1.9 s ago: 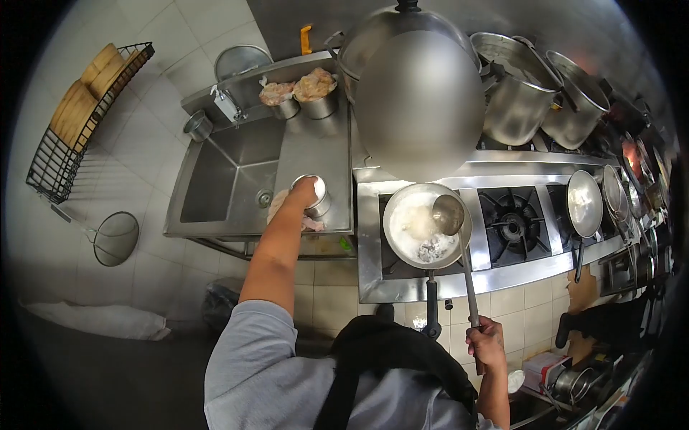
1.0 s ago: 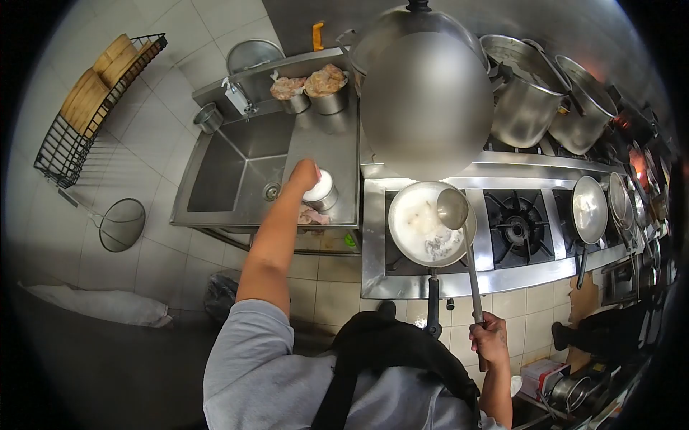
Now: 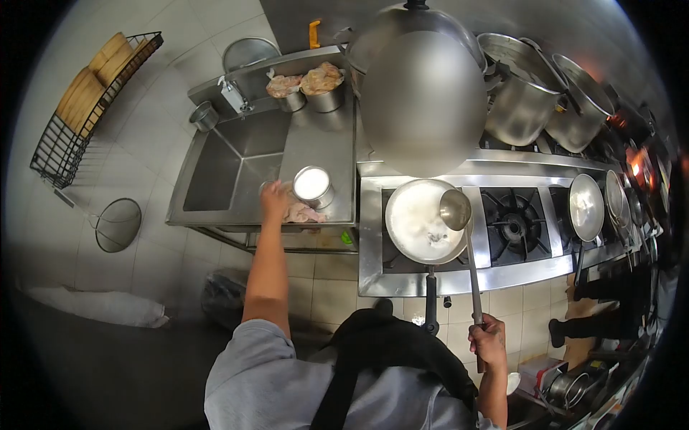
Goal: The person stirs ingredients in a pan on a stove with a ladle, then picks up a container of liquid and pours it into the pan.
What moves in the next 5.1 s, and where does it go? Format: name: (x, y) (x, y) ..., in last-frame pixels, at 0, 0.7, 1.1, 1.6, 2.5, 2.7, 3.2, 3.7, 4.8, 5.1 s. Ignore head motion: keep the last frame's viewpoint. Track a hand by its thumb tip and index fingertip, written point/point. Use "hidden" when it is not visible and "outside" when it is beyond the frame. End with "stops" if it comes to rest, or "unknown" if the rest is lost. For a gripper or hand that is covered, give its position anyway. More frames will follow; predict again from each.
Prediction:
long-handled metal ladle: (472, 258) (460, 259) (461, 261) (482, 261) (477, 261) (473, 275) (482, 262) (468, 274) (473, 264) (468, 271)
steel cup of white liquid: (313, 186) (315, 186) (318, 187) (358, 207) (422, 204) (425, 203) (429, 199) stops
left hand: (280, 189)/(279, 182) (300, 190)/(300, 191) (302, 194)/(300, 194) (333, 210)/(327, 212) (397, 206)/(391, 207) (402, 202)/(396, 203) (407, 198)/(400, 199) stops
right hand: (473, 328)/(471, 323) (462, 322)/(459, 317) (475, 322)/(468, 315) (484, 316)/(484, 316) (483, 313)/(483, 314) (489, 308)/(482, 307) (484, 314)/(482, 315) (488, 318)/(480, 315) (479, 319)/(476, 318) (475, 323)/(471, 319)

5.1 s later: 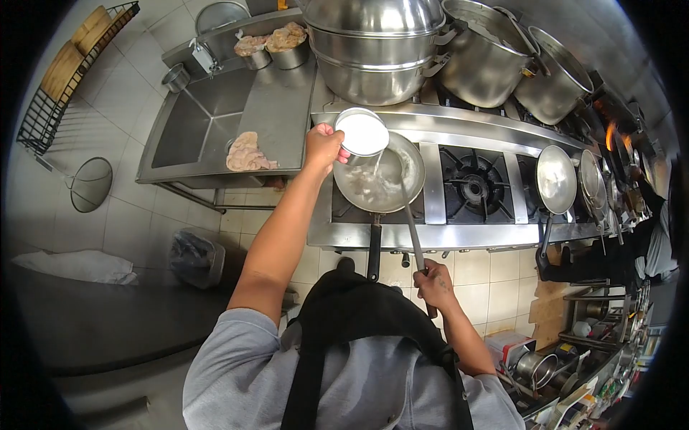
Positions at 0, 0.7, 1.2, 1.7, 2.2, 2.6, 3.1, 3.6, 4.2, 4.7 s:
long-handled metal ladle: (410, 218) (417, 209) (404, 215) (418, 206) (408, 208) (421, 206) (408, 208) (416, 210) (413, 201) (401, 215)

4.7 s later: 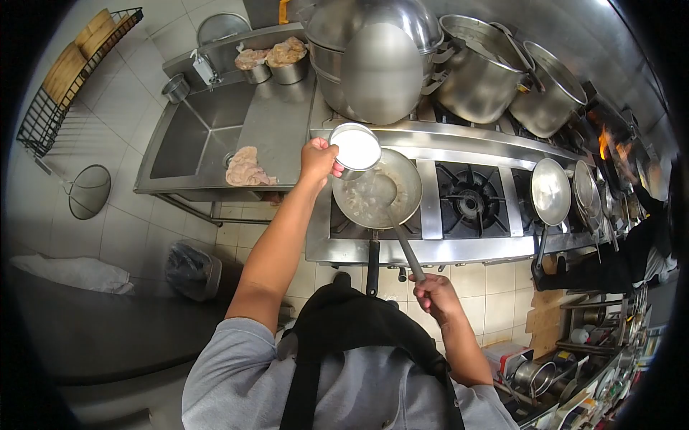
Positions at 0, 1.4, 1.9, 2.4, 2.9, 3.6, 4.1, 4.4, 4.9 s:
long-handled metal ladle: (399, 231) (415, 220) (400, 234) (417, 221) (406, 239) (399, 238) (413, 223) (405, 235) (415, 224)

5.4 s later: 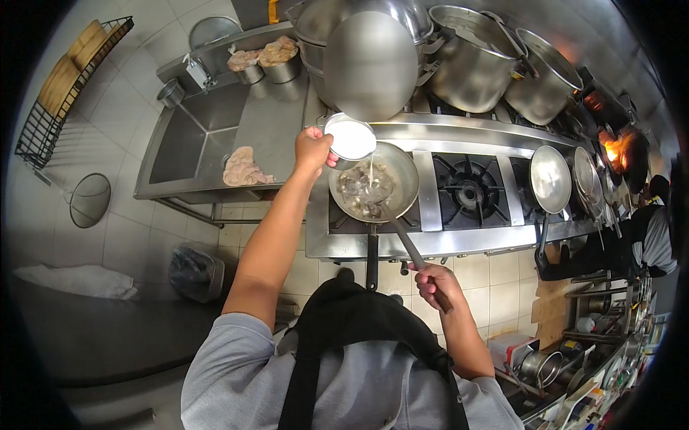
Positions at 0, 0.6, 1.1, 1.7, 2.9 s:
long-handled metal ladle: (398, 229) (413, 216) (400, 220) (410, 222) (392, 222)
steel cup of white liquid: (349, 140) (347, 141) (346, 142) (348, 140) (318, 138)
left hand: (332, 137)/(325, 137) (330, 139)/(323, 140) (328, 140)/(321, 141) (331, 139)/(324, 139) (298, 142)/(291, 143)

